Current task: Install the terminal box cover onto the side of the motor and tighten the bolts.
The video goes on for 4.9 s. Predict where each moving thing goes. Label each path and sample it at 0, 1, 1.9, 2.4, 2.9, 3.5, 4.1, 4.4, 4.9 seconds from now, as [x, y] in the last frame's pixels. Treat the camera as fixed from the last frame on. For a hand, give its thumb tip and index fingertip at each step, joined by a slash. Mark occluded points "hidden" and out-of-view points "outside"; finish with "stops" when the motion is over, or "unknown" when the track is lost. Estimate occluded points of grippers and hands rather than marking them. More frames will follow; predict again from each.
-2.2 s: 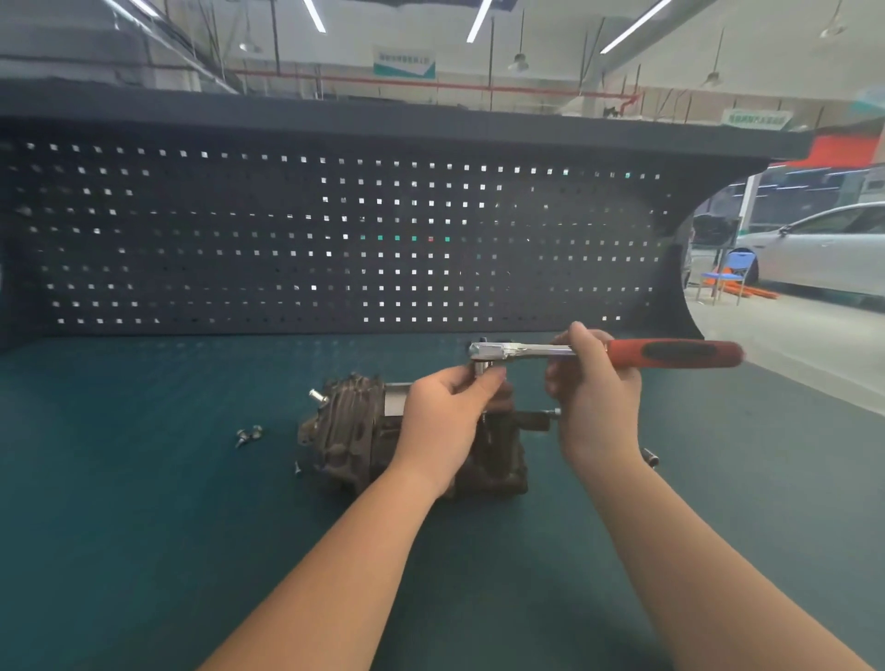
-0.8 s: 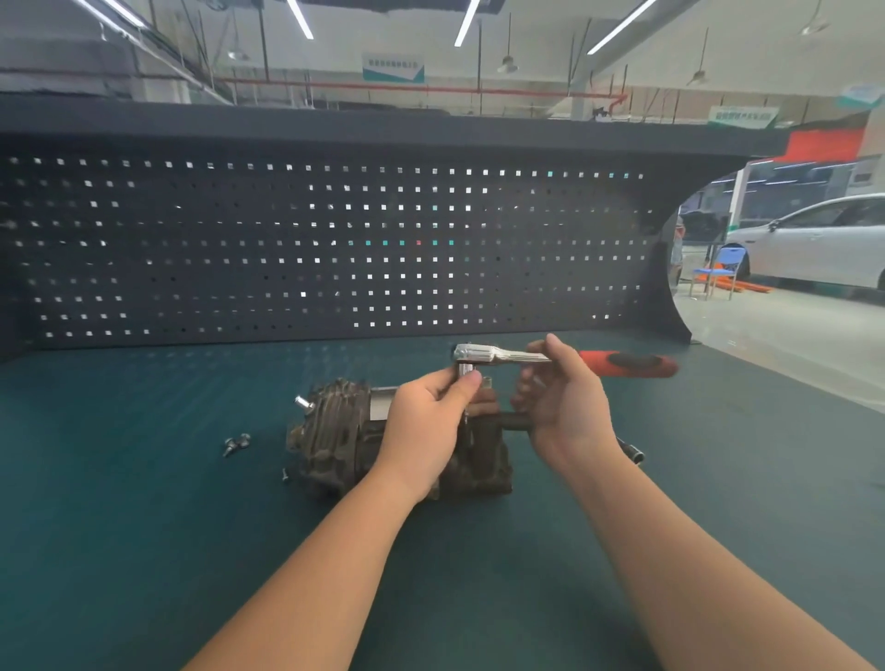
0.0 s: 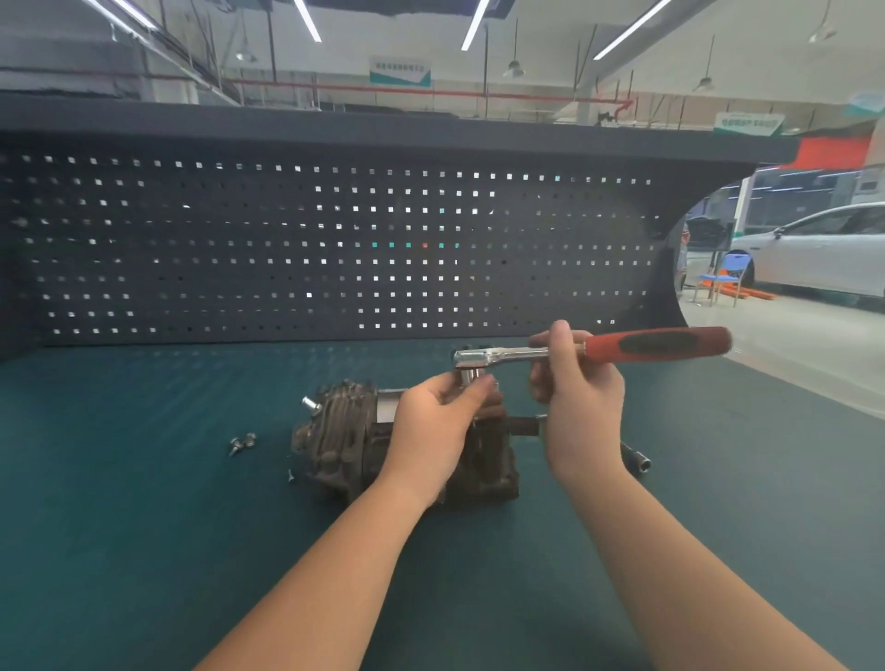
ratchet wrench with red and black handle: [588, 350] [512, 394] [586, 354] [525, 369] [590, 355] [488, 397] [562, 378] [456, 404] [589, 367]
left hand: [491, 377]/[500, 377] [494, 368]/[509, 413] [485, 382]/[499, 387] [485, 376]/[499, 383] [478, 379]/[496, 381] [506, 389]/[501, 394] [486, 378]/[499, 382] unknown
right hand: [559, 321]/[538, 345] [468, 360]/[462, 375] [538, 332]/[539, 352] [488, 349]/[487, 365] [547, 346]/[541, 349] [461, 358]/[454, 379] [520, 340]/[508, 357] [431, 363]/[434, 373] [559, 342]/[537, 337]

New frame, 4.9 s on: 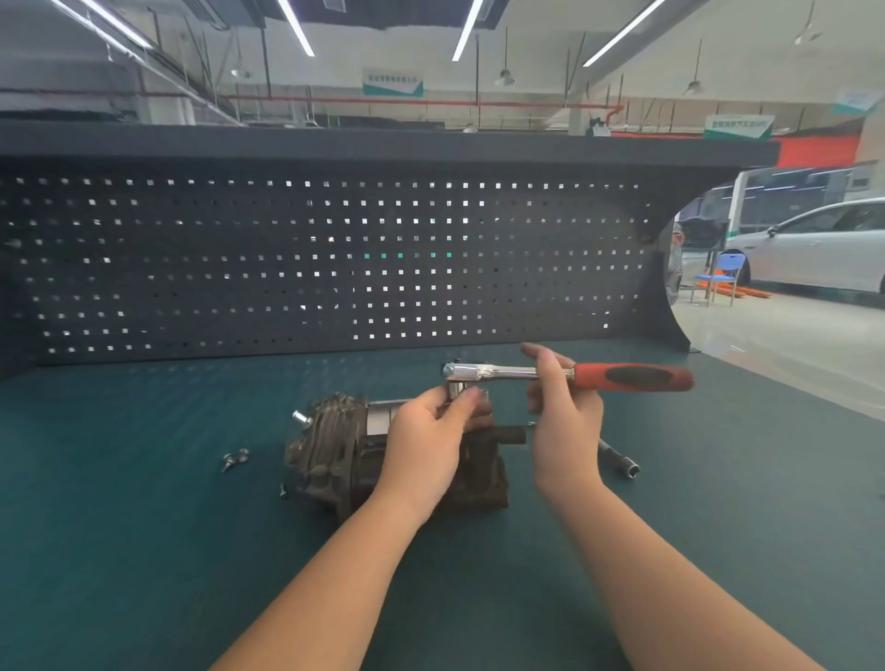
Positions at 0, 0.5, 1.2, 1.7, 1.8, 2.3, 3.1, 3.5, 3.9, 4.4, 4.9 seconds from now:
ratchet wrench with red and black handle: [573, 375] [467, 411] [497, 401] [562, 370] [568, 368] [491, 402] [452, 428] [560, 374] [492, 410] [563, 375] [482, 421]
left hand: [476, 389]/[492, 389] [495, 424]/[487, 409] [470, 399]/[477, 403] [476, 392]/[489, 392] [475, 391]/[487, 392] [467, 392]/[476, 400] [445, 397]/[452, 411] [474, 393]/[487, 391] [467, 394]/[484, 412] [463, 395]/[481, 392] [481, 384]/[484, 425]
right hand: [542, 351]/[521, 347] [432, 371]/[431, 382] [448, 363]/[439, 392] [535, 349]/[520, 346] [528, 345]/[522, 327] [456, 370]/[449, 382] [407, 393]/[408, 398] [536, 353]/[511, 356] [448, 375]/[435, 385] [532, 355]/[507, 355] [449, 383]/[441, 394]

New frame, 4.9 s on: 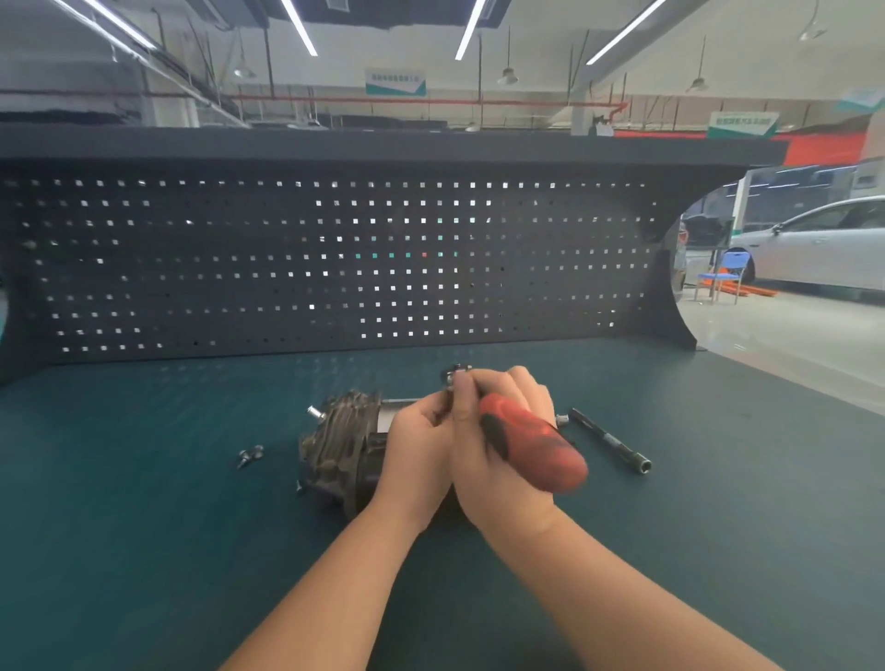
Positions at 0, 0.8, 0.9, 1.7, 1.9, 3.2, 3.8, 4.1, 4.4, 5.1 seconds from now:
ratchet wrench with red and black handle: [499, 416] [579, 374] [572, 368] [584, 365] [577, 385] [576, 383] [527, 409] [578, 388] [584, 361] [585, 367]
left hand: [498, 380]/[500, 420] [502, 389]/[502, 391] [494, 390]/[497, 390] [487, 391]/[488, 387] [486, 392]/[500, 393] [477, 391]/[501, 394] [504, 378]/[511, 399] [484, 393]/[500, 392] [479, 398]/[499, 391] [485, 398]/[505, 387]
right hand: [467, 379]/[458, 390] [534, 353]/[513, 370] [534, 348]/[508, 366] [545, 352]/[525, 362] [533, 354]/[507, 363] [527, 357]/[508, 370] [494, 368]/[476, 369] [527, 360]/[506, 375] [536, 346]/[519, 334] [539, 355]/[539, 362]

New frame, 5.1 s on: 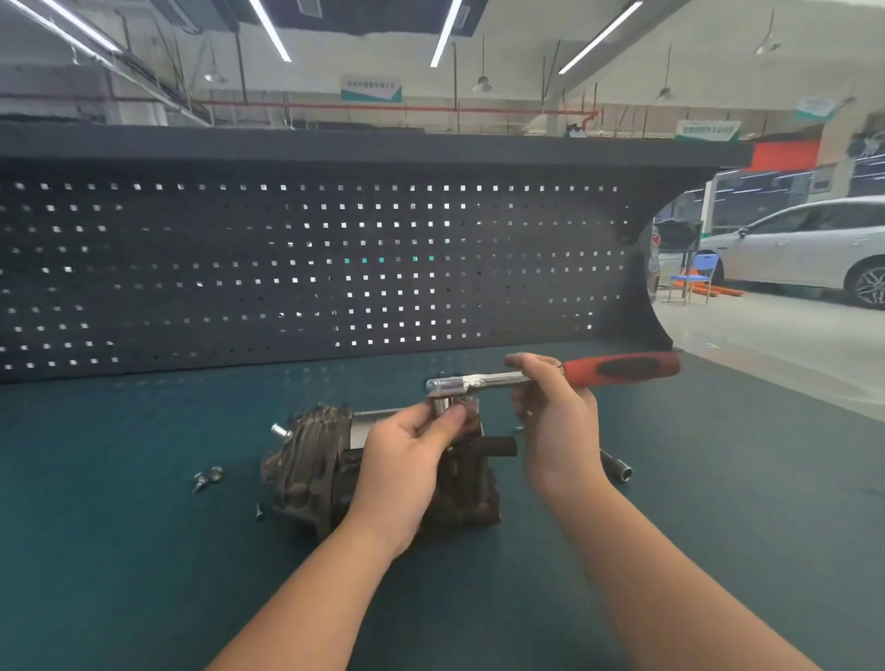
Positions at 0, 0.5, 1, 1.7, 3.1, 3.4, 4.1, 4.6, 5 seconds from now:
ratchet wrench with red and black handle: [561, 374] [489, 408] [562, 379] [522, 420] [568, 386] [566, 391] [565, 395] [503, 428] [556, 415]
left hand: [458, 409]/[478, 397] [472, 397]/[480, 408] [454, 407]/[477, 399] [470, 405]/[481, 408] [457, 411]/[469, 404] [482, 466]/[477, 416] [450, 411]/[468, 405] [469, 409]/[482, 425] [466, 409]/[477, 410]
right hand: [513, 362]/[513, 369] [441, 378]/[417, 352] [518, 357]/[498, 347] [475, 379]/[448, 356] [510, 360]/[526, 388] [501, 357]/[529, 392] [508, 358]/[529, 403] [465, 367]/[493, 414] [493, 364]/[512, 407]

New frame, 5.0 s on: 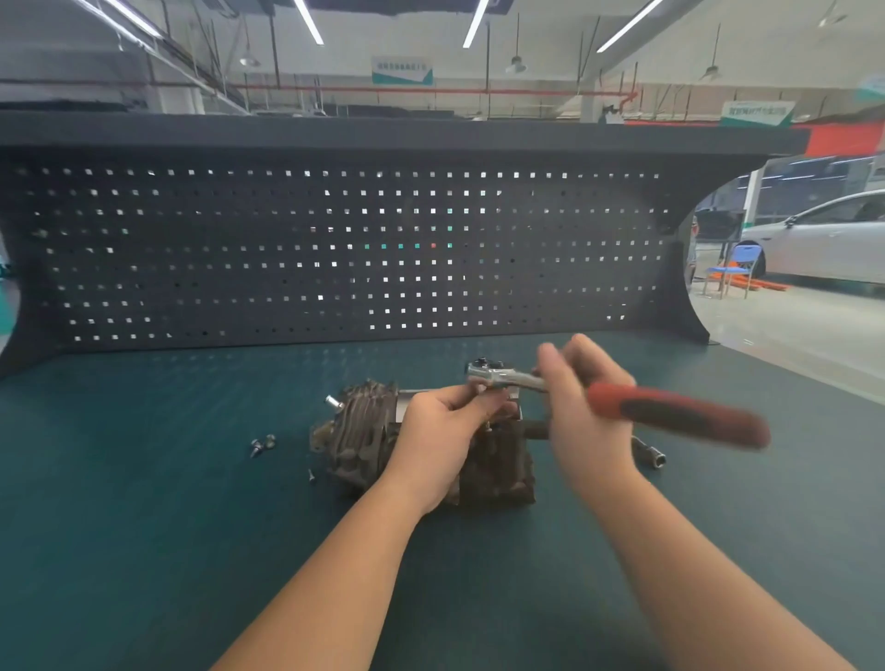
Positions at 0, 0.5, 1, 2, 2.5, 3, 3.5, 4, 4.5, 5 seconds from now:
ratchet wrench with red and black handle: [600, 397] [588, 385] [601, 370] [589, 389] [595, 387] [601, 391] [644, 378] [656, 378] [662, 373] [660, 365]
dark metal motor assembly with silver cylinder: [425, 444] [425, 444] [425, 444] [432, 443] stops
small silver bolt: [311, 475] [311, 475] [311, 475] [311, 475] hidden hidden hidden hidden hidden [537, 412]
left hand: [510, 389]/[520, 390] [500, 393]/[518, 404] [486, 387]/[514, 391] [513, 401]/[517, 388] [317, 470]/[284, 473] [337, 396]/[346, 393] [518, 399]/[524, 394] [525, 406]/[535, 402] [525, 412]/[533, 409] [525, 412]/[523, 408]
right hand: [540, 347]/[557, 388] [536, 335]/[556, 382] [554, 338]/[557, 367] [551, 340]/[535, 379] [563, 343]/[548, 359] [569, 352]/[551, 360] [615, 333]/[586, 339] [623, 332]/[597, 336] [619, 319]/[597, 349] [615, 313]/[587, 349]

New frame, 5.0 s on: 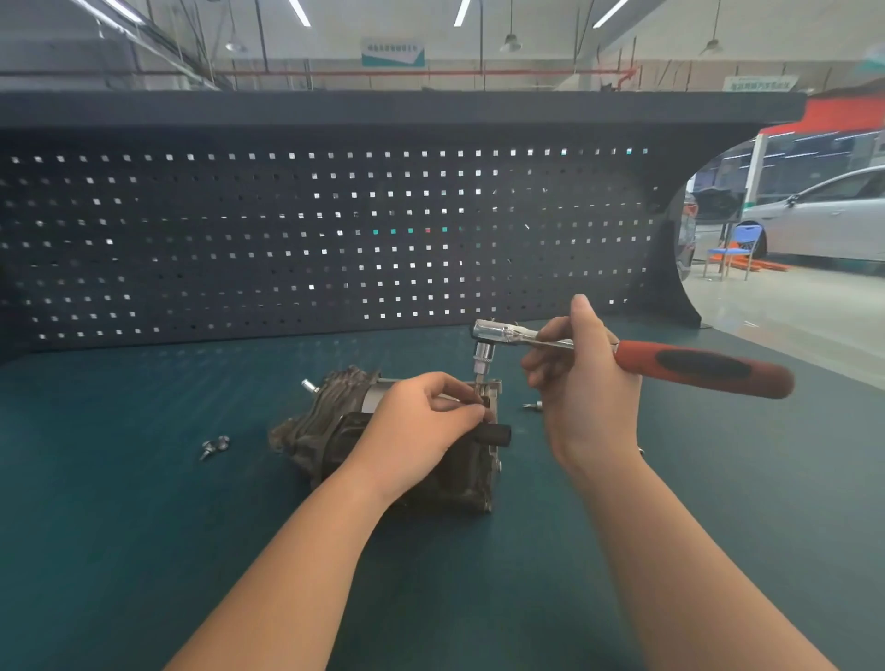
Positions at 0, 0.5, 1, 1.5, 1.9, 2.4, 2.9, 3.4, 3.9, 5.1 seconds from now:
ratchet wrench with red and black handle: [622, 356] [603, 354] [618, 351] [612, 353] [583, 371] [612, 350] [523, 399] [591, 353] [604, 357] [484, 418]
dark metal motor assembly with silver cylinder: [397, 440] [397, 440] [397, 440] [397, 440] [397, 440] [397, 440] [397, 440] [397, 440] [396, 443] [367, 483]
small silver bolt: [485, 411] [482, 412] [485, 415] hidden hidden hidden hidden hidden hidden [339, 480]
left hand: [483, 409]/[481, 405] [481, 409]/[482, 402] [481, 410]/[485, 406] [470, 404]/[482, 403] [509, 371]/[492, 374] [496, 371]/[504, 373] [493, 350]/[502, 399] [486, 363]/[499, 379] [537, 418]/[479, 420] [323, 441]/[348, 413]
right hand: [575, 297]/[540, 339] [546, 298]/[516, 353] [564, 297]/[530, 348] [561, 299]/[525, 349] [531, 309]/[504, 351] [561, 315]/[558, 342] [473, 322]/[509, 374] [533, 296]/[533, 356] [565, 299]/[568, 363] [390, 358]/[427, 424]

